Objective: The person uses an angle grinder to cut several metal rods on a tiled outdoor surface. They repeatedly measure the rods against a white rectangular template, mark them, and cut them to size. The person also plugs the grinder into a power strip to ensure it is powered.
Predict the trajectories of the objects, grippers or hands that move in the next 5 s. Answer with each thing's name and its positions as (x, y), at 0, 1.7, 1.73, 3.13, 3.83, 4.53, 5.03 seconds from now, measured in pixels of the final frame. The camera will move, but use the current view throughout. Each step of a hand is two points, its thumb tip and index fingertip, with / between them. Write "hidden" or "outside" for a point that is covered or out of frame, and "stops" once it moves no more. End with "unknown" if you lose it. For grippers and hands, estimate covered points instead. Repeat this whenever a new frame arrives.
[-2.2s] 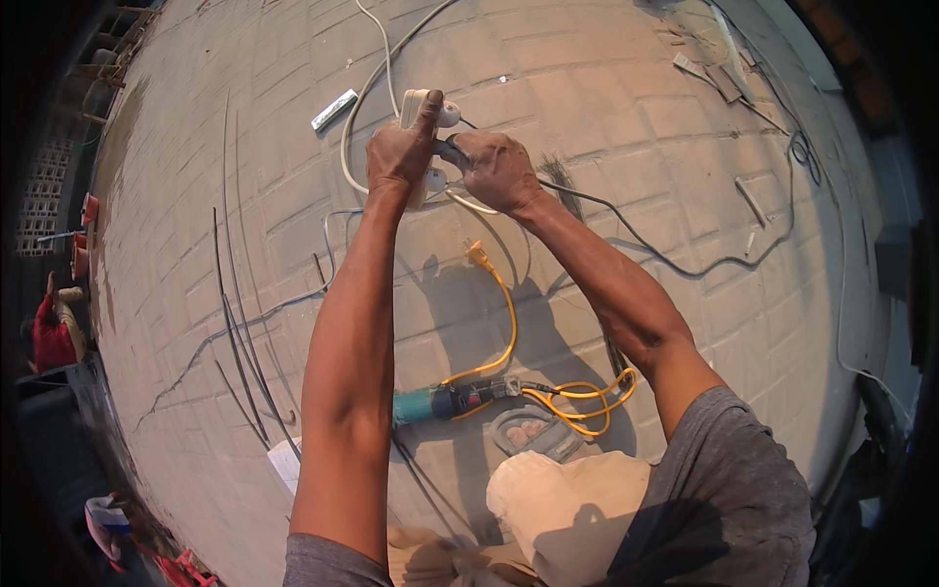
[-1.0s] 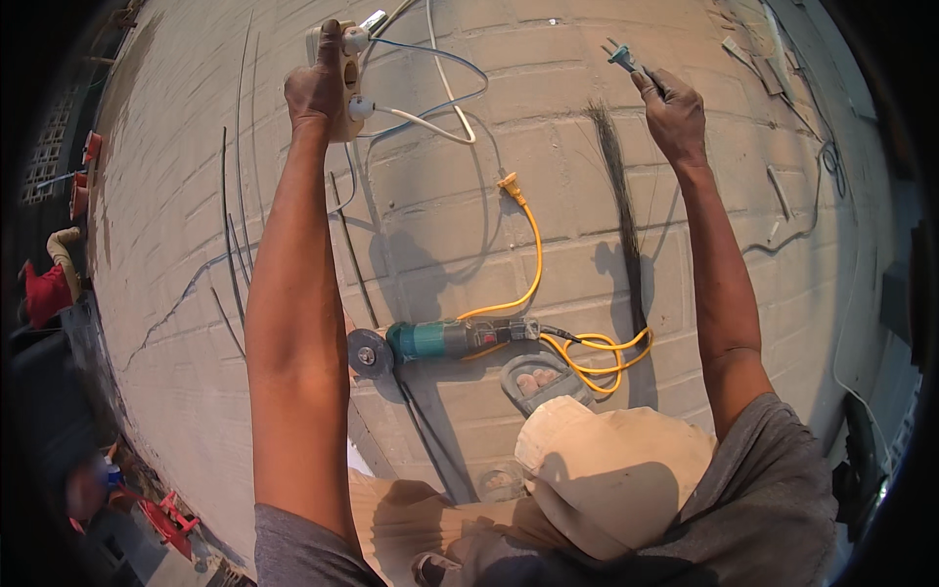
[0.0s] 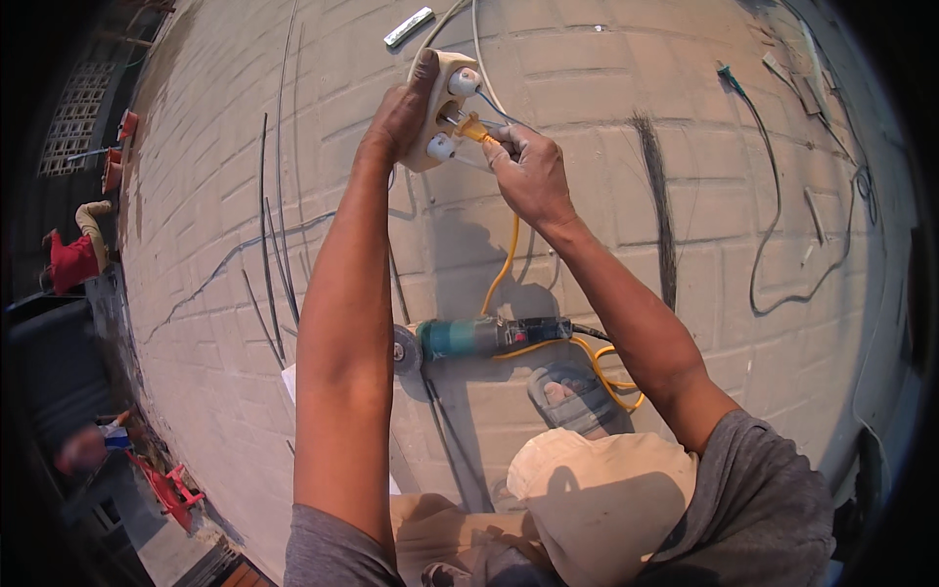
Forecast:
teal angle grinder: (472, 339) (472, 339) (472, 339) (340, 352) (377, 393) (413, 371) (364, 360)
beige power strip: (440, 110) (445, 169) (445, 168) hidden (479, 168) stops
yellow plug with yellow cord: (472, 129) (478, 147) (482, 150) hidden (495, 187) stops
bunch of long thin metal rods: hidden hidden hidden (352, 470) (341, 461) (330, 454) (319, 479)
left hand: (428, 55)/(454, 86) (470, 80)/(445, 95) (461, 80)/(437, 86) (369, 468)/(363, 468) (357, 470)/(355, 472) (348, 472)/(341, 474) (392, 463)/(382, 455)
right hand: (489, 145)/(489, 140) (485, 157)/(495, 148) (488, 163)/(500, 153) (344, 427)/(337, 367) (386, 456)/(383, 415) (431, 428)/(410, 378) (378, 412)/(374, 372)

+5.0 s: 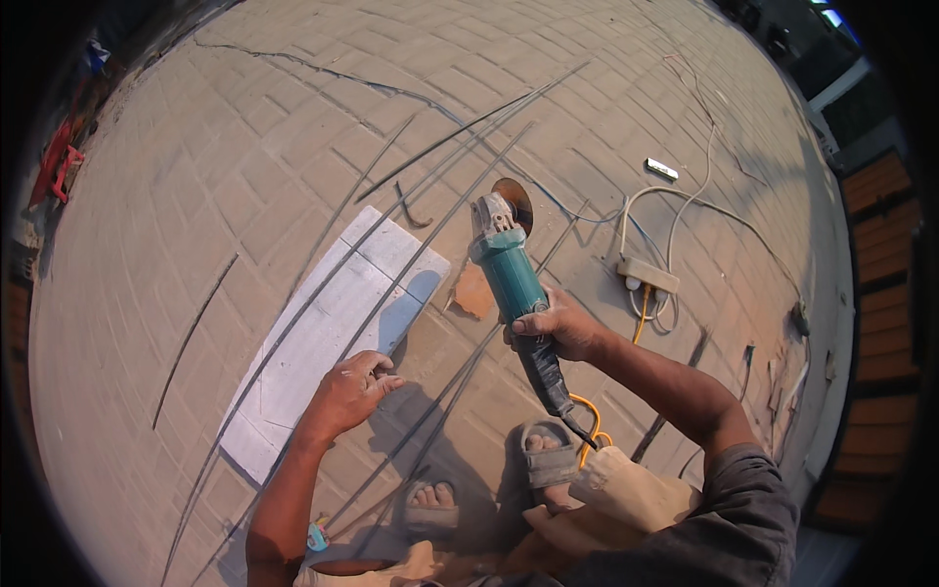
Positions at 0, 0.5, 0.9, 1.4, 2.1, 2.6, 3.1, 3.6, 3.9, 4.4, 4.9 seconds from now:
teal angle grinder: (518, 286) (455, 276) (518, 297) (546, 295) (533, 299) (539, 303) (562, 304) (549, 305) (539, 297) (495, 268) (467, 260)
bunch of long thin metal rods: (301, 311) (301, 311) (301, 311) (267, 354) (251, 380) (264, 365) (297, 351) (291, 349) stops
long thin metal rod: (337, 360) (337, 360) (343, 350) (301, 429) (301, 429) (301, 429) (301, 436) (282, 469) (290, 439) stops
left hand: (401, 384)/(384, 369) (459, 389)/(444, 360) (353, 349)/(345, 346) (254, 362)/(240, 355) (252, 387)/(243, 376) (255, 383)/(253, 379) (215, 470)/(210, 466) (178, 477)/(170, 469) (265, 370)/(259, 364) (482, 360)/(475, 349) (489, 328)/(458, 304)
right hand: (519, 328)/(508, 300) (451, 309)/(452, 283) (518, 334)/(513, 305) (549, 330)/(543, 308) (535, 333)/(532, 315) (538, 336)/(535, 318) (559, 339)/(557, 312) (548, 340)/(543, 312) (537, 329)/(530, 306) (486, 284)/(480, 276) (450, 283)/(462, 266)

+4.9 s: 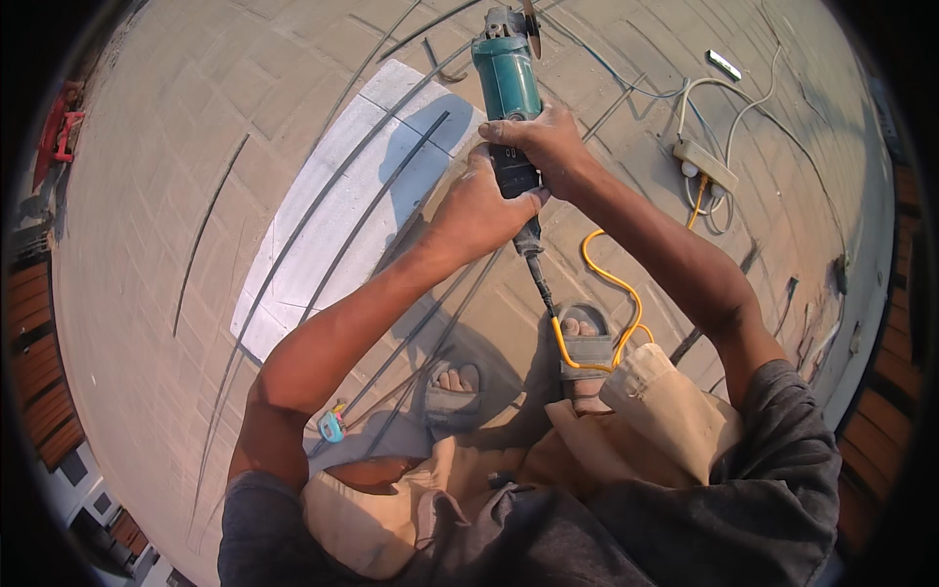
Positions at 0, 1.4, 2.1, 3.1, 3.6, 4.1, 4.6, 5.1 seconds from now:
teal angle grinder: (511, 110) (517, 101) (545, 109) (585, 120) (598, 126) (590, 104) (568, 81) (511, 96)
bunch of long thin metal rods: (312, 205) (312, 205) (314, 206) (323, 202) (324, 205) (323, 207) (343, 186) (348, 181)
left hand: (534, 187)/(497, 161) (523, 182)/(481, 159) (308, 220)/(300, 217) (306, 226)/(303, 226) (306, 229)/(302, 229) (308, 229)/(305, 226) (323, 206)/(322, 202) (336, 208)/(325, 198)
right hand: (489, 133)/(504, 117) (502, 120)/(507, 103) (562, 123)/(532, 108) (592, 141)/(572, 121) (609, 152)/(589, 135) (601, 129)/(583, 114) (575, 103)/(562, 89) (531, 124)/(511, 99)

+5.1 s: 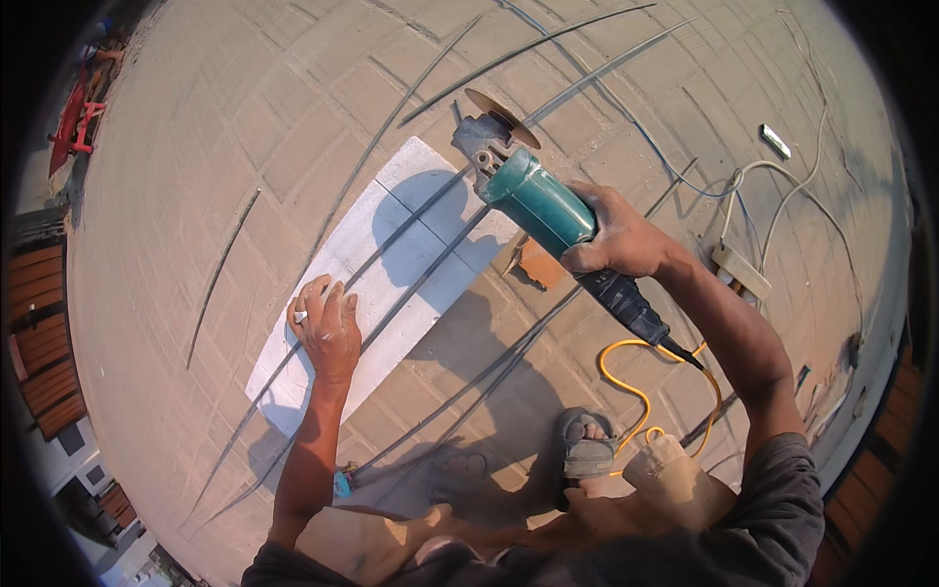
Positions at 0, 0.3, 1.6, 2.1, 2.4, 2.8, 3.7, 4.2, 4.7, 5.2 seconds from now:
teal angle grinder: (550, 213) (519, 218) (497, 213) (494, 210) (494, 209) (500, 211) (495, 205) (501, 212) (498, 210) (491, 201)
bunch of long thin metal rods: (364, 267) (374, 249) (373, 253) (376, 251) (369, 260) stops
left hand: (351, 299)/(339, 286) (358, 303)/(321, 280) stops
right hand: (569, 264)/(548, 206) (538, 266)/(519, 219) (505, 253)/(495, 218) (505, 248)/(493, 215) (507, 244)/(496, 210) (514, 245)/(502, 217) (512, 245)/(495, 209) (520, 250)/(505, 219) (514, 246)/(504, 222) (505, 240)/(495, 216)

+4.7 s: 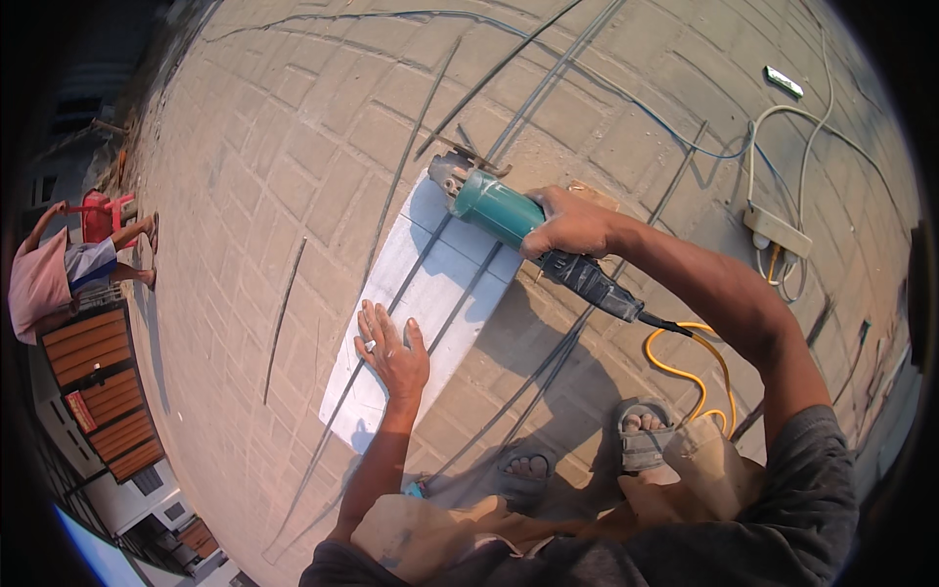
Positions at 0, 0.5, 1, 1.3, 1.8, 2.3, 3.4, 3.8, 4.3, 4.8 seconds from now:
teal angle grinder: (511, 219) (503, 212) (511, 217) (504, 212) (507, 213) (501, 211) (674, 205) (556, 220) (533, 197) (548, 210)
bunch of long thin metal rods: (406, 284) (408, 284) (405, 284) hidden hidden hidden (373, 368) stops
right hand: (528, 250)/(522, 228) (520, 246)/(514, 224) (531, 252)/(521, 228) (521, 248)/(513, 224) (524, 248)/(516, 224) (517, 247)/(512, 224) (689, 274)/(655, 201) (523, 248)/(536, 211) (494, 243)/(545, 186) (529, 244)/(544, 201)

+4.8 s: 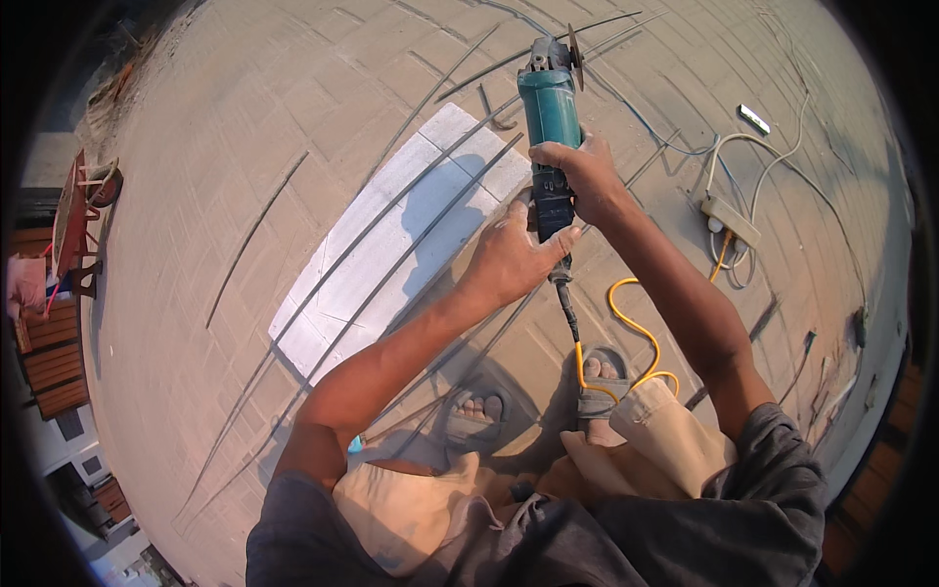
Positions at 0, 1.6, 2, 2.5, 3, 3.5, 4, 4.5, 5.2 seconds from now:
teal angle grinder: (552, 135) (545, 146) (569, 159) (594, 161) (613, 193) (642, 207) (651, 213) (662, 214) (663, 215)
bunch of long thin metal rods: (357, 241) (357, 241) (357, 241) (362, 209) (355, 244) (356, 238) (365, 229) stops
left hand: (570, 233)/(537, 209) (542, 238)/(516, 207) (468, 229)/(452, 211) (360, 229)/(350, 223) (335, 259)/(328, 252) (346, 261)/(339, 255) (348, 262)/(343, 257) stops
right hand: (535, 151)/(546, 134) (521, 169)/(541, 154) (548, 173)/(561, 158) (580, 193)/(588, 166) (603, 212)/(606, 191) (629, 219)/(631, 205) (640, 220)/(641, 212) (653, 220)/(649, 217) (654, 220)/(653, 216)

